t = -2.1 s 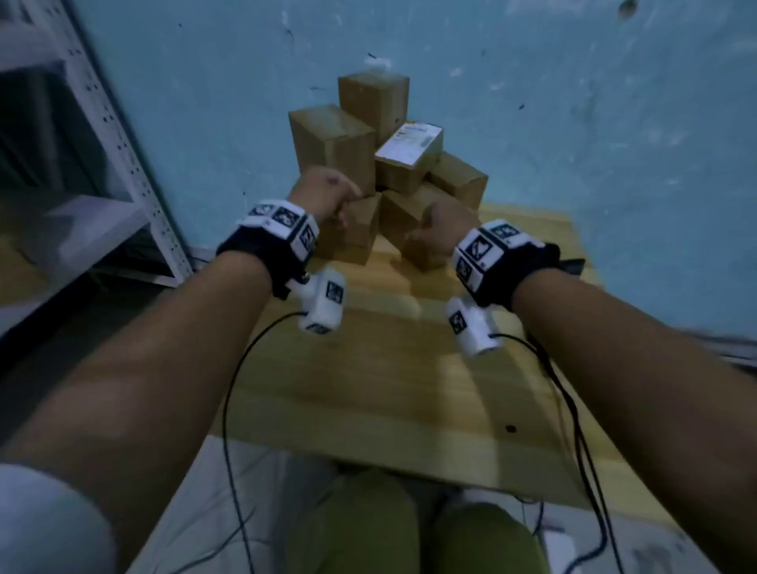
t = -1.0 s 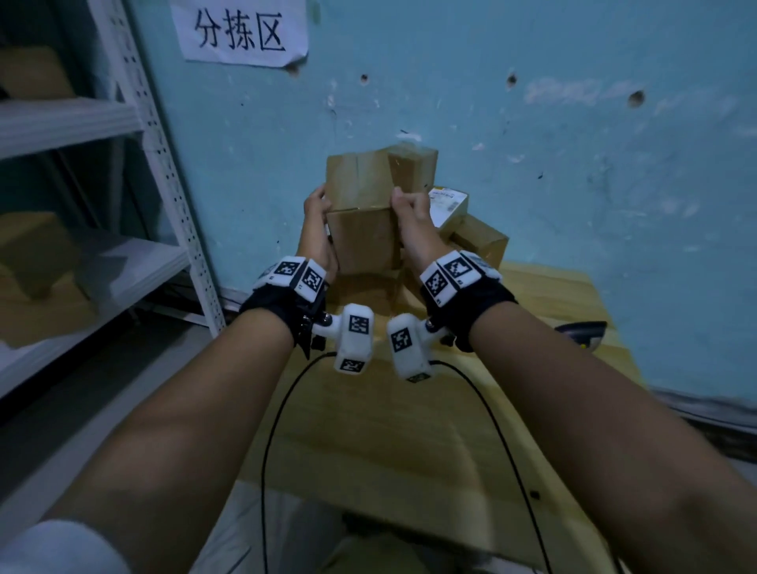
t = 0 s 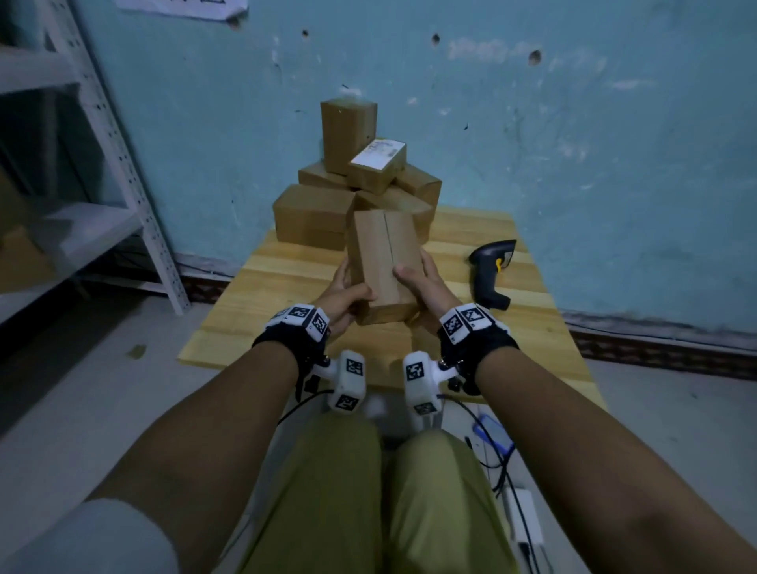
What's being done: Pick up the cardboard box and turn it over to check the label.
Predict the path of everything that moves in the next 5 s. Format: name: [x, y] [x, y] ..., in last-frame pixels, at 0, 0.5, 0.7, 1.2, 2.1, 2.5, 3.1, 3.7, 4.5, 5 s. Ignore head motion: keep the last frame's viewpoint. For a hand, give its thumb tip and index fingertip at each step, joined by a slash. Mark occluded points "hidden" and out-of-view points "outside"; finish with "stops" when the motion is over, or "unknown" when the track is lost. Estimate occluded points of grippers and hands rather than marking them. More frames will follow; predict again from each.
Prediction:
left hand: [373, 300]/[355, 259] [375, 293]/[352, 274] [376, 293]/[355, 274] [369, 292]/[347, 273] [354, 273]/[351, 265] [374, 292]/[350, 275] [369, 273]/[364, 274] [344, 276]/[354, 276] [377, 279]/[380, 274] [383, 310]/[350, 266]
right hand: [386, 269]/[408, 247] [390, 284]/[394, 276] [393, 286]/[395, 275] [404, 286]/[396, 280] [414, 290]/[407, 281] [414, 277]/[412, 282] [418, 274]/[412, 277] [430, 286]/[416, 289] [414, 276]/[405, 280] [415, 299]/[405, 278]

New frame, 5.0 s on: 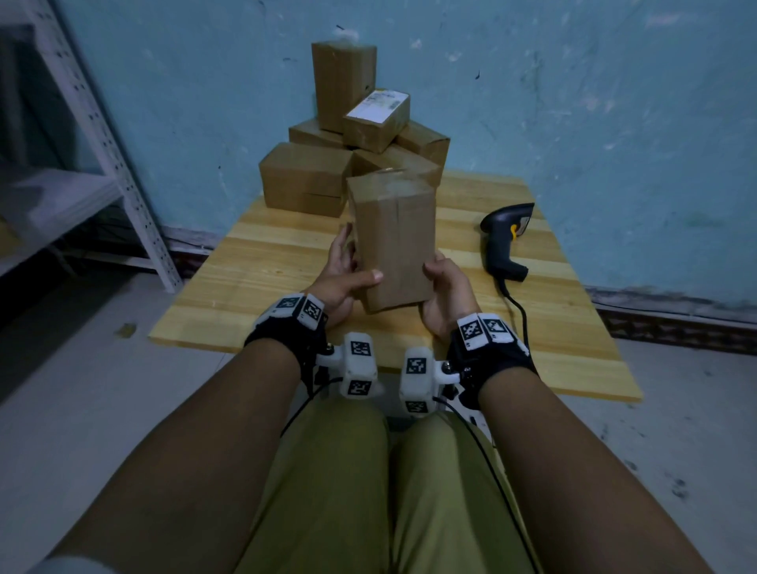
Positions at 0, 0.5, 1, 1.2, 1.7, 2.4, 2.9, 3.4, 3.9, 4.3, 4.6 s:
cardboard box with shipping label: [394, 239] [395, 231] [397, 223] [393, 225] [391, 232] [387, 230] [364, 211] [399, 237] [392, 219] [387, 234] [384, 231]
left hand: [385, 280]/[347, 231] [385, 245]/[358, 245] [381, 251]/[361, 247] [392, 235]/[354, 242] [380, 255]/[358, 251] [370, 248]/[371, 245] [367, 265]/[348, 240] [341, 230]/[339, 238] [367, 255]/[347, 229] [359, 269]/[339, 245] [367, 274]/[343, 247]
right hand: [422, 267]/[410, 243] [419, 264]/[416, 245] [446, 250]/[427, 249] [444, 254]/[424, 250] [433, 264]/[420, 258] [405, 263]/[418, 250] [406, 266]/[431, 252] [433, 255]/[419, 252] [401, 249]/[414, 242] [396, 245]/[412, 229] [391, 239]/[408, 227]

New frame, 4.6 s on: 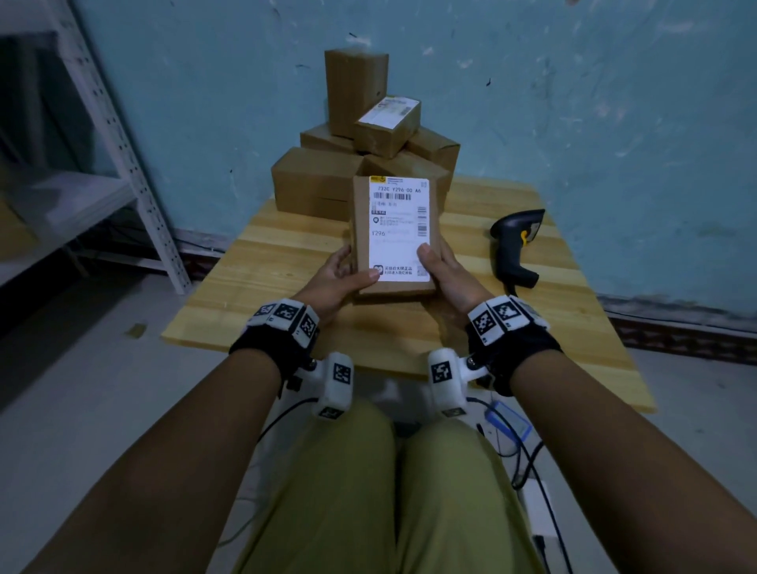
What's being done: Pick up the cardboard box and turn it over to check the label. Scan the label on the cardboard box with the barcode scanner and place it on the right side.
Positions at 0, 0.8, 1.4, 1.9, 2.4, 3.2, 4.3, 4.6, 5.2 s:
cardboard box with shipping label: [395, 236] [388, 219] [377, 211] [378, 213] [363, 213] [364, 213] [524, 215] [538, 223] [554, 234]
black handheld barcode scanner: [512, 247] [514, 234] [509, 229] [489, 238] [492, 222] [462, 224] [597, 206] [607, 215] [619, 225]
left hand: [378, 278]/[354, 251] [372, 257]/[365, 239] [373, 249]/[355, 233] [371, 254]/[348, 239] [383, 250]/[342, 239] [378, 253]/[332, 244] [526, 195]/[493, 219] [531, 222]/[506, 236] [548, 225]/[519, 239]
right hand: [402, 244]/[419, 232] [469, 221]/[502, 216] [509, 255]/[519, 243] [471, 251]/[485, 256] [461, 205]/[467, 220] [469, 170]/[440, 227] [572, 194]/[571, 194] [587, 202]/[584, 204] [602, 211]/[600, 215]

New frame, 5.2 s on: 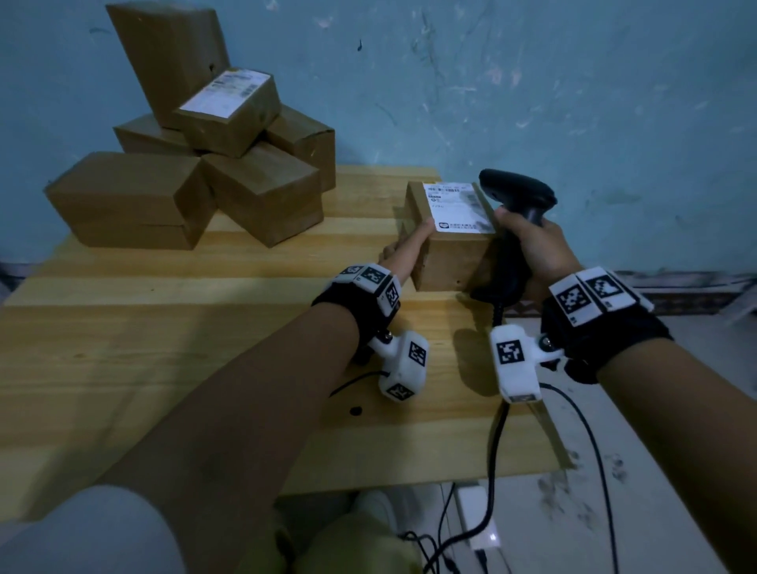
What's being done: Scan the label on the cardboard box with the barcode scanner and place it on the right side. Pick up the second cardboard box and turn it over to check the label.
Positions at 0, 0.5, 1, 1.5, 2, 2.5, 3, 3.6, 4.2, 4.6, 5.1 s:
cardboard box with shipping label: [132, 200] [132, 200] [132, 200] [132, 200] [132, 200] [135, 203] [144, 259] [212, 293] [226, 285] [216, 264] [222, 269]
black handheld barcode scanner: [512, 232] [525, 228] [371, 263] [341, 287] [209, 209] [175, 210] [175, 245] [289, 307] [289, 276] [280, 260] [284, 265]
left hand: [439, 229]/[418, 240] [399, 223]/[389, 238] [258, 324]/[258, 306] [250, 299]/[259, 285] [39, 214]/[54, 206] [46, 191]/[39, 199] [41, 268]/[58, 269] [81, 263]/[31, 241] [178, 328]/[108, 249] [173, 322]/[102, 272] [168, 328]/[120, 270]
right hand: [493, 212]/[491, 218] [497, 204]/[503, 218] [332, 234]/[361, 246] [303, 265]/[333, 278] [153, 187]/[171, 204] [140, 191]/[137, 208] [135, 223]/[131, 241] [250, 281]/[257, 297] [258, 242]/[258, 266] [262, 222]/[251, 246] [258, 229]/[238, 252]

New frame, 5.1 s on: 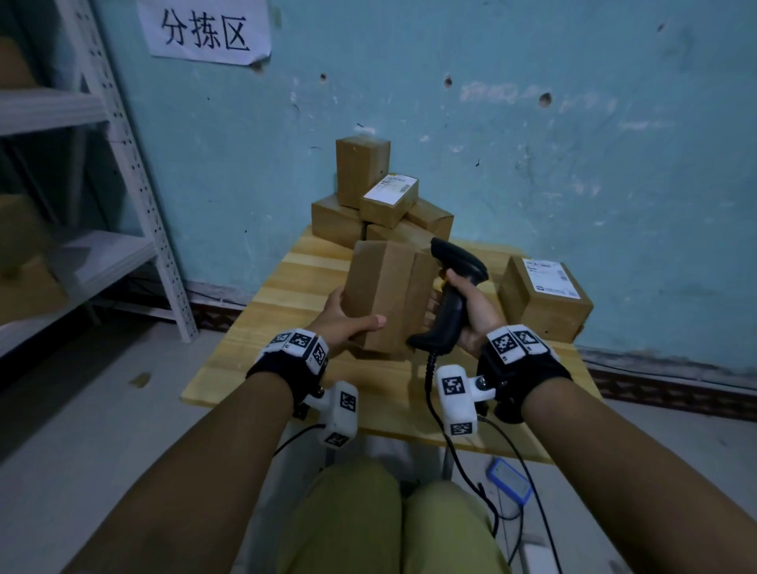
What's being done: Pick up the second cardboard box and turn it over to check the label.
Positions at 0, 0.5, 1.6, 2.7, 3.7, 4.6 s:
cardboard box with shipping label: [389, 297] [381, 290] [387, 299] [396, 286] [399, 305] [405, 287]
black handheld barcode scanner: [452, 295] [445, 308] [450, 302] [451, 305] [448, 327] [463, 309]
left hand: [380, 321]/[345, 288] [388, 311]/[339, 290] [398, 330]/[350, 280] [375, 285]/[369, 279] [397, 313]/[396, 310] [401, 284]/[388, 303]
right hand: [441, 273]/[426, 284] [426, 290]/[425, 291] [427, 291]/[445, 281] [432, 299]/[446, 286] [430, 316]/[440, 309] [441, 297]/[458, 292]

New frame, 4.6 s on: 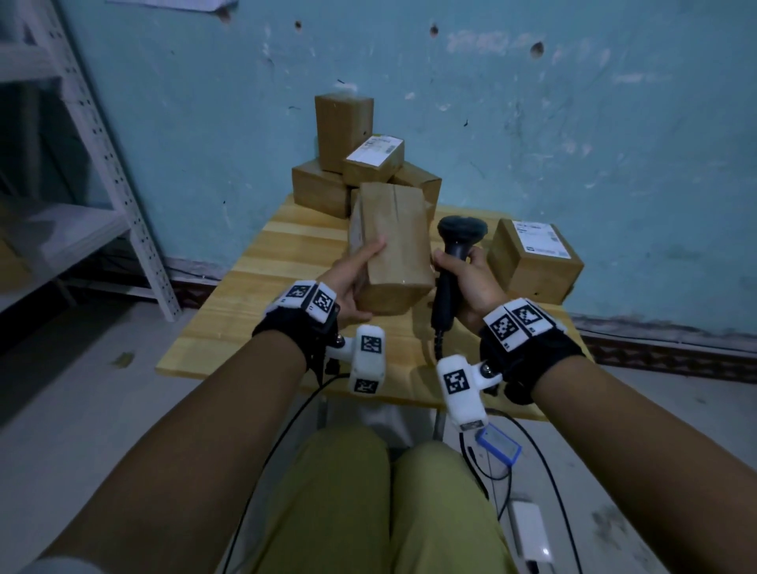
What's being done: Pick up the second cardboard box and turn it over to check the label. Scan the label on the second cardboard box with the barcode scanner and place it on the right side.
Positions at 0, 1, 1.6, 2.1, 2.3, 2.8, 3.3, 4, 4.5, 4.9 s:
cardboard box with shipping label: [392, 247] [389, 262] [386, 259] [361, 258] [352, 256] stops
black handheld barcode scanner: [452, 269] [446, 278] [440, 279] [444, 271] [439, 267] [420, 274] [415, 285] [413, 276] [414, 275] [423, 281]
left hand: [387, 243]/[374, 266] [374, 284]/[369, 267] [372, 286]/[345, 265] [373, 281]/[327, 265] [369, 278]/[315, 262] [370, 282]/[319, 262] [368, 281]/[319, 263] [369, 281]/[320, 264] stops
right hand: [429, 256]/[447, 251] [423, 254]/[437, 260] [405, 271]/[433, 264] [424, 263]/[434, 257] [417, 260]/[421, 259] [391, 276]/[399, 281] [388, 286]/[395, 290] [386, 276]/[394, 282] [387, 277]/[395, 283] [395, 282]/[403, 286]

